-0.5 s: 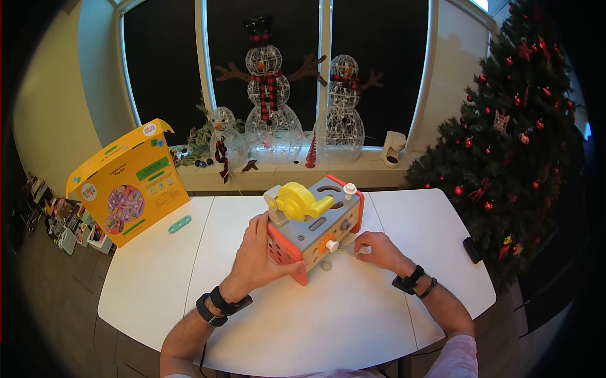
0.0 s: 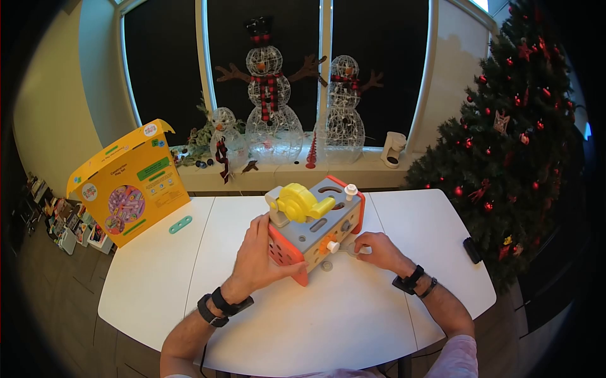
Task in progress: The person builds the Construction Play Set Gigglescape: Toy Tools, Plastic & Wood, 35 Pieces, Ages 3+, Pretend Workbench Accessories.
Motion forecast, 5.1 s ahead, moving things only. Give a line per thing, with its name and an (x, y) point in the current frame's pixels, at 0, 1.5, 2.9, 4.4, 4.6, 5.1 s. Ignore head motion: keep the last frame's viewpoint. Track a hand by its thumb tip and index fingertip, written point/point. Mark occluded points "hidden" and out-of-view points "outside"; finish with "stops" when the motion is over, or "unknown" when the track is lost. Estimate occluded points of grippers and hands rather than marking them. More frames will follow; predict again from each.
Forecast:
teal plastic strip with holes: (180, 224) (180, 224) (193, 234) (305, 238) stops
left hand: (303, 265)/(272, 212) (302, 269)/(261, 207) (194, 241)/(184, 230) (283, 248)/(284, 239) stops
right hand: (359, 255)/(358, 249) (359, 255)/(359, 249) (371, 263)/(374, 255) (330, 254)/(318, 235) stops

